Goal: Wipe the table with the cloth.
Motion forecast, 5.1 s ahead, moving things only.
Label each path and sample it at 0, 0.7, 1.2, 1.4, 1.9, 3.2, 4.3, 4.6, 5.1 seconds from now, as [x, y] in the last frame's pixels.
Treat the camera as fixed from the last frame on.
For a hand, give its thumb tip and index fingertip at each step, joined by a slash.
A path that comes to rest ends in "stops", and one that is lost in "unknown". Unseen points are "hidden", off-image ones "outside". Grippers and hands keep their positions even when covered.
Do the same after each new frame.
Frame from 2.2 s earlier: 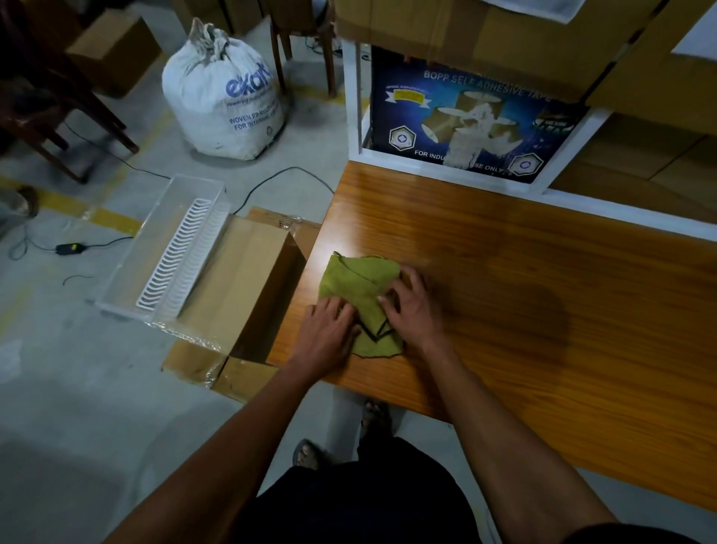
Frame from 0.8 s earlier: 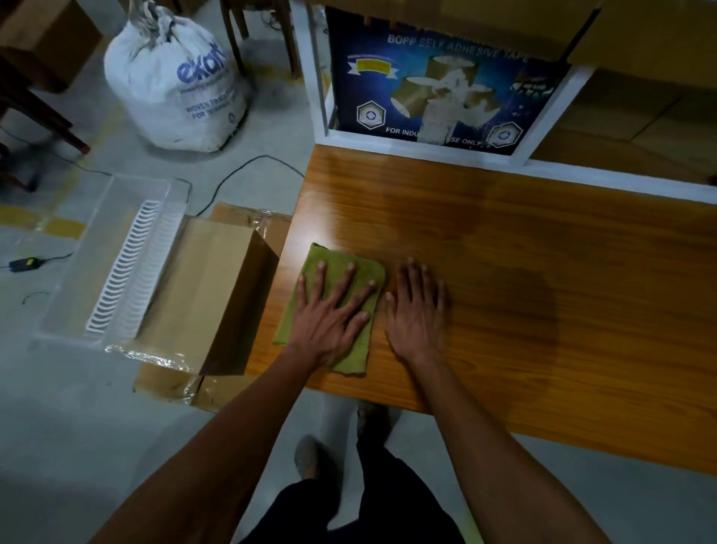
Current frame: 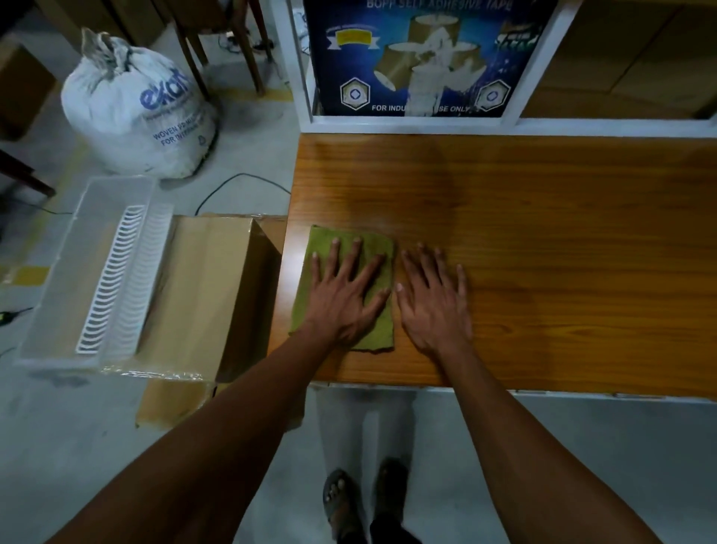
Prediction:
green cloth: [346, 287] [328, 359] [328, 233] [327, 237] [322, 248] [318, 329] [328, 177] [329, 188] [333, 171]
left hand: [388, 285]/[379, 247] [376, 358]/[370, 313] [367, 227]/[359, 198] [365, 233]/[359, 204] [359, 240]/[353, 210] [358, 327]/[352, 286] [356, 161]/[351, 139] [355, 171]/[354, 149] [359, 161]/[355, 141]
right hand: [402, 284]/[412, 251] [400, 310]/[410, 274] [384, 261]/[395, 229] [384, 257]/[394, 225] [383, 254]/[395, 222] [384, 250]/[395, 218] [386, 188]/[390, 162] stops

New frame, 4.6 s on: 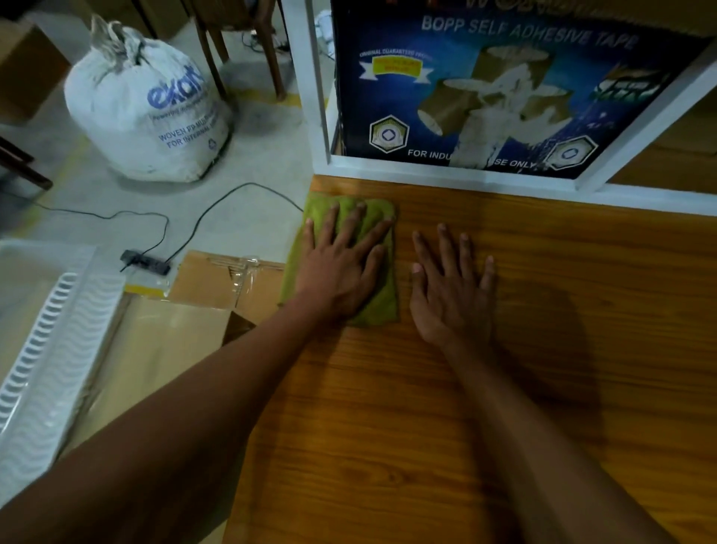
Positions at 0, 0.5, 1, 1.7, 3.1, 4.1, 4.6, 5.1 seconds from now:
green cloth: [343, 258] [350, 231] [357, 532] [405, 439] [403, 499] [414, 242] [415, 262] [419, 269]
left hand: [380, 242]/[381, 209] [386, 224]/[383, 194] [407, 521]/[403, 463] [462, 432]/[456, 377] [457, 489]/[453, 430] [461, 235]/[451, 200] [461, 259]/[455, 219] [467, 264]/[460, 224]
right hand: [419, 265]/[426, 229] [417, 267]/[425, 232] [477, 454]/[482, 395] [488, 398]/[497, 348] [491, 401]/[500, 348] [484, 297]/[490, 259] stops

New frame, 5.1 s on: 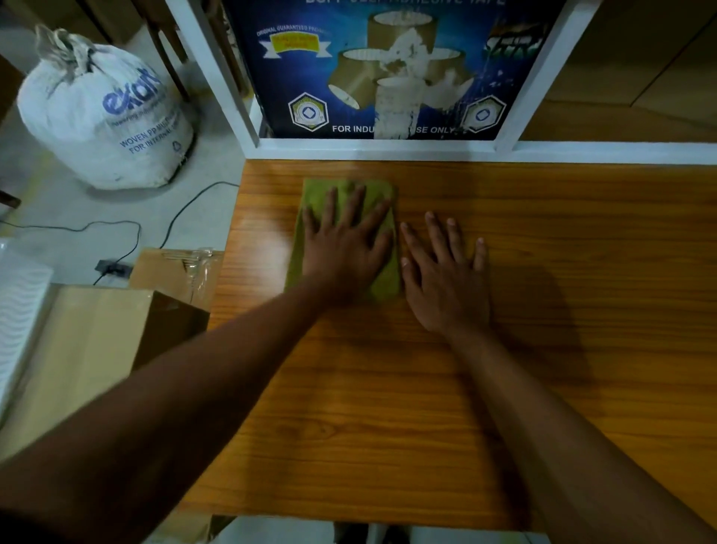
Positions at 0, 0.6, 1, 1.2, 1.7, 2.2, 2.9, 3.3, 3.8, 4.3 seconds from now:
green cloth: [346, 239] [428, 481] [449, 335] [440, 264] [452, 351] [469, 459] [449, 244] [459, 258] [467, 339] [462, 327]
left hand: [389, 229]/[382, 193] [486, 472]/[470, 410] [504, 329]/[487, 284] [490, 261]/[473, 224] [506, 343]/[494, 296] [524, 452]/[514, 394] [499, 239]/[488, 204] [510, 251]/[502, 211] [518, 336]/[515, 289] [509, 321]/[503, 276]
right hand: [408, 258]/[413, 223] [497, 394]/[500, 343] [526, 348]/[525, 302] [523, 325]/[523, 282] [526, 326]/[526, 284] [528, 326]/[526, 283] [522, 257]/[518, 222] [525, 255]/[524, 219] stops

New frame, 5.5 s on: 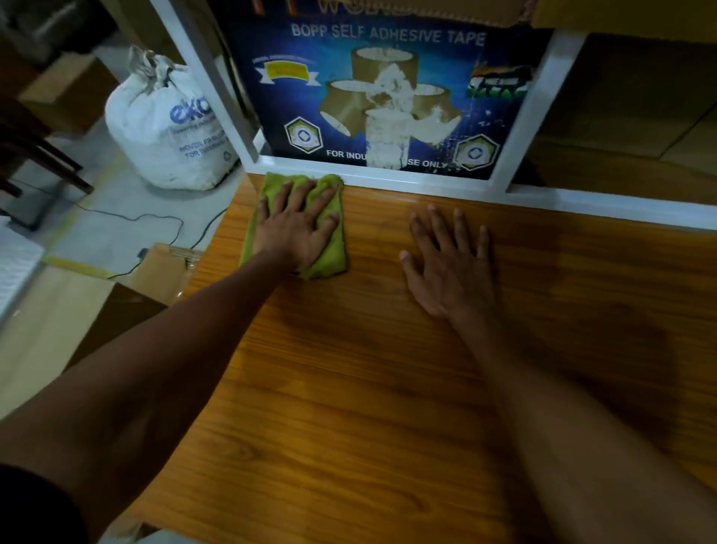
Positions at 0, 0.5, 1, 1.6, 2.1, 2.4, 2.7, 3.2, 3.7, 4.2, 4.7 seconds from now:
green cloth: [296, 225] [330, 231] [294, 226] [413, 241] [438, 251] [578, 267] [570, 386] [568, 337] [548, 295] [546, 276] [573, 505]
left hand: [333, 213]/[330, 182] [368, 218]/[357, 187] [329, 212]/[317, 185] [455, 228]/[428, 198] [483, 239]/[457, 207] [641, 267]/[620, 229] [627, 384]/[616, 329] [629, 337]/[616, 289] [610, 298]/[594, 253] [608, 277]/[587, 236] [655, 511]/[641, 439]
right hand: [404, 250]/[419, 210] [403, 247]/[417, 207] [405, 248]/[416, 213] [525, 279]/[527, 243] [646, 305]/[653, 262] [642, 311]/[648, 266] [665, 331]/[671, 287] [658, 331]/[663, 286] [656, 334]/[664, 288] [656, 340]/[659, 293] [676, 454]/[687, 394]

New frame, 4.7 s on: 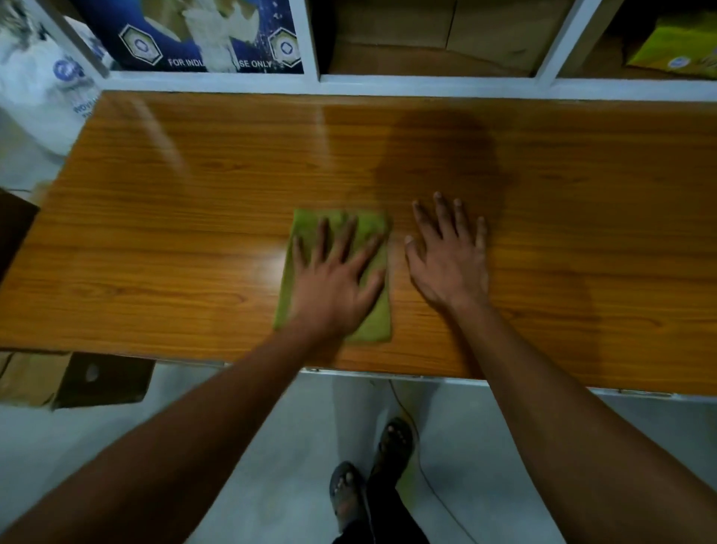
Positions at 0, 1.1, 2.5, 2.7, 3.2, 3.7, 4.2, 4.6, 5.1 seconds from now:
green cloth: [336, 274] [340, 295] [428, 191] [454, 318] [433, 203] [433, 187] [432, 191] [427, 183] [424, 154]
left hand: [383, 265]/[377, 225] [387, 285]/[378, 243] [471, 181]/[457, 152] [501, 305]/[488, 261] [478, 196]/[464, 165] [476, 179]/[463, 150] [474, 184]/[467, 151] [466, 175]/[460, 143] [464, 145]/[454, 120]
right hand: [412, 238]/[424, 201] [409, 236]/[423, 198] [500, 219]/[504, 185] [500, 219]/[505, 186] [499, 220]/[504, 187] [499, 220]/[502, 187] [496, 217]/[501, 182] [487, 180]/[492, 150] [487, 181]/[494, 149]

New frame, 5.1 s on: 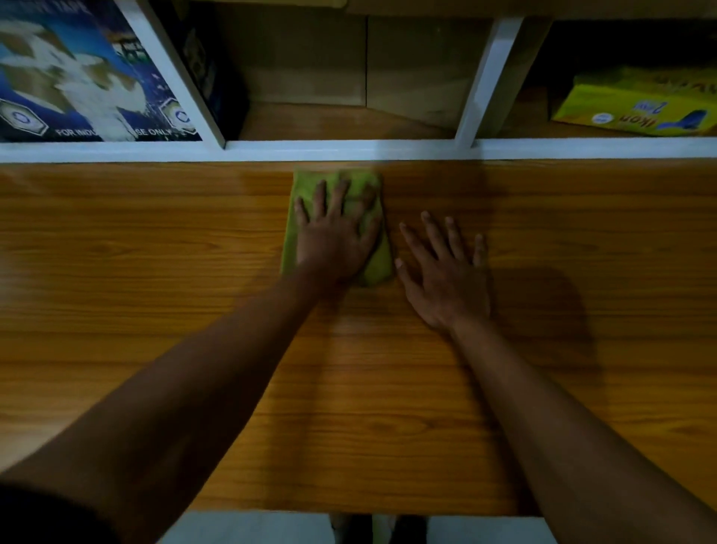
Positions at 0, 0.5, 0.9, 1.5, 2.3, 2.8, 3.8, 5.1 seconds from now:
green cloth: [337, 227] [344, 216] [453, 323] [455, 309] [440, 214] [473, 450] [444, 273] [459, 340]
left hand: [377, 218]/[368, 188] [384, 206]/[375, 177] [504, 314]/[491, 269] [498, 301]/[490, 258] [485, 203]/[468, 171] [523, 438]/[507, 380] [495, 266]/[474, 229] [513, 334]/[500, 289]
right hand: [401, 259]/[409, 221] [410, 259]/[411, 223] [514, 285]/[505, 248] [522, 248]/[521, 211] [519, 250]/[518, 213] [528, 332]/[522, 288] [522, 336]/[517, 294] [518, 313]/[512, 274]

